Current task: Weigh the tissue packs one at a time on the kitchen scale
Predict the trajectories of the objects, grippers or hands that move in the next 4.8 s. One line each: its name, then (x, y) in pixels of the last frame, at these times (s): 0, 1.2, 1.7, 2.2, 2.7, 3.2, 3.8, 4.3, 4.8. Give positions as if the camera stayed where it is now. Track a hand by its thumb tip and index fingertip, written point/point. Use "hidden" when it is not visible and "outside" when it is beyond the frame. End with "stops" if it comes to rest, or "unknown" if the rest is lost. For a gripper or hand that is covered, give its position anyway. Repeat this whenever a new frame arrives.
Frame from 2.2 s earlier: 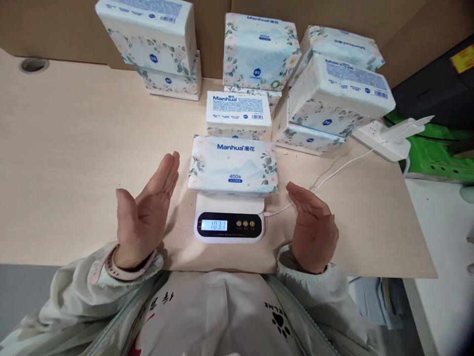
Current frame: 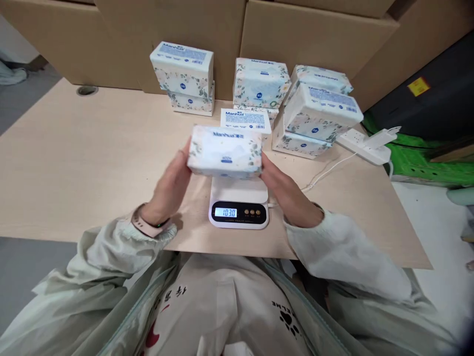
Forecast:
floral Manhua tissue pack: (225, 151) (188, 118) stops
floral Manhua tissue pack: (246, 123) (251, 118) (245, 166) stops
right hand: (260, 169)/(253, 148) (276, 139)/(261, 138) (298, 188)/(292, 167) (312, 183)/(295, 171) (336, 182)/(311, 160) (328, 180)/(292, 171) (324, 180)/(290, 173) stops

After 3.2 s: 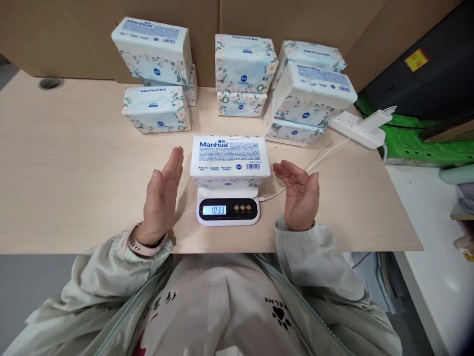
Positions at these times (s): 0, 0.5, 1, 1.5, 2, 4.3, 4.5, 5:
floral Manhua tissue pack: (313, 94) (313, 94) (313, 94) (313, 94) (313, 94) (233, 156) (230, 159) (230, 159)
left hand: (149, 168)/(185, 149) (153, 170)/(186, 152) (162, 170)/(190, 154) (162, 170)/(190, 153) (165, 171)/(191, 152) (179, 181)/(204, 155) (168, 175)/(188, 147) (141, 163)/(182, 145)
right hand: (318, 171)/(281, 163) (314, 171)/(279, 165) (311, 172)/(275, 168) (313, 172)/(276, 168) (310, 172)/(276, 167) (264, 191)/(265, 151) (282, 179)/(277, 151) (307, 176)/(283, 160)

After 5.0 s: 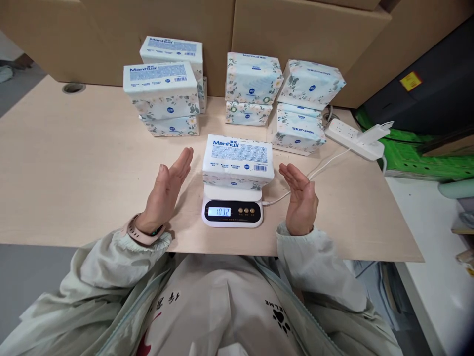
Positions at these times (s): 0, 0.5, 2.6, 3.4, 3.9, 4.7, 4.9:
floral Manhua tissue pack: (238, 162) (238, 162) (236, 126) stops
floral Manhua tissue pack: (253, 78) (253, 78) (253, 78) (253, 78) (254, 94) (254, 132) (236, 163)
right hand: (310, 181)/(287, 166) (314, 181)/(286, 169) (260, 112)/(258, 111) (268, 40)/(269, 36) unknown

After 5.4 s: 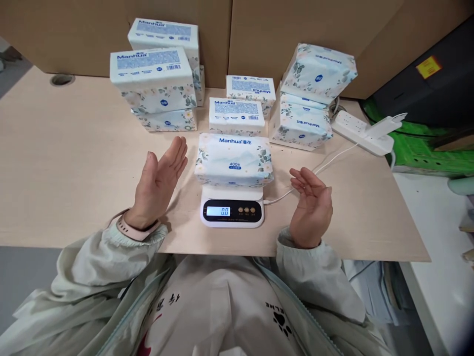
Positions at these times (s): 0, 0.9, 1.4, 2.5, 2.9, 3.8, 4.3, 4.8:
floral Manhua tissue pack: (233, 160) (233, 160) (233, 160) (154, 142) stops
floral Manhua tissue pack: (250, 91) (250, 91) (250, 91) (250, 91) (250, 91) (270, 16) (237, 160) (237, 160)
left hand: (148, 146)/(188, 135) (146, 144)/(194, 142) (152, 143)/(194, 149) (131, 143)/(122, 119) unknown
right hand: (330, 185)/(301, 171) (344, 187)/(303, 175) (342, 187)/(297, 176) (174, 133)/(186, 121) (278, 84)/(268, 87) (329, 45)/outside (290, 190)/(292, 166) (310, 188)/(293, 174)

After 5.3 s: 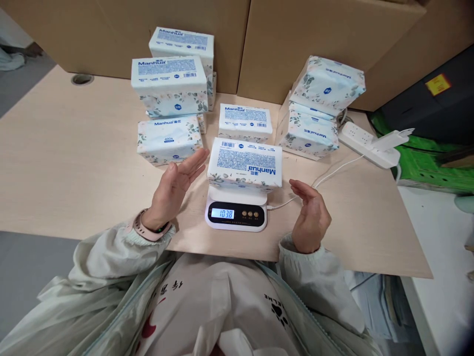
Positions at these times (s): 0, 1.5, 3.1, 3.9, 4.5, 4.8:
floral Manhua tissue pack: (245, 165) (144, 107) (152, 101) stops
floral Manhua tissue pack: (310, 132) (310, 132) (319, 123) (243, 167) stops
left hand: (168, 157)/(207, 151) (130, 144)/(128, 111) unknown
right hand: (313, 197)/(295, 183) (184, 140)/(193, 96) (347, 175)/(345, 144) (322, 195)/(308, 180) (317, 195)/(298, 183) (314, 196)/(295, 184)

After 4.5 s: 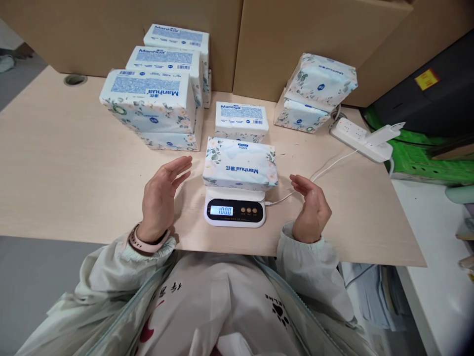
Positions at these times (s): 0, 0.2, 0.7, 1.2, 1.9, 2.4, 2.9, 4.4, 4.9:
floral Manhua tissue pack: (241, 121) (241, 121) (241, 121) (241, 121) (241, 121) (241, 121) (254, 125) (241, 163) (241, 163)
floral Manhua tissue pack: (241, 163) (241, 163) (241, 163) (241, 163) (282, 10) (244, 94) (244, 98) stops
left hand: (165, 167)/(186, 160) (166, 166)/(187, 161) (167, 167)/(188, 162) (174, 171)/(193, 165) (247, 31)/outside (235, 80)/(220, 74) (221, 93)/(253, 82) (183, 156)/(207, 153) (182, 155)/(205, 152)

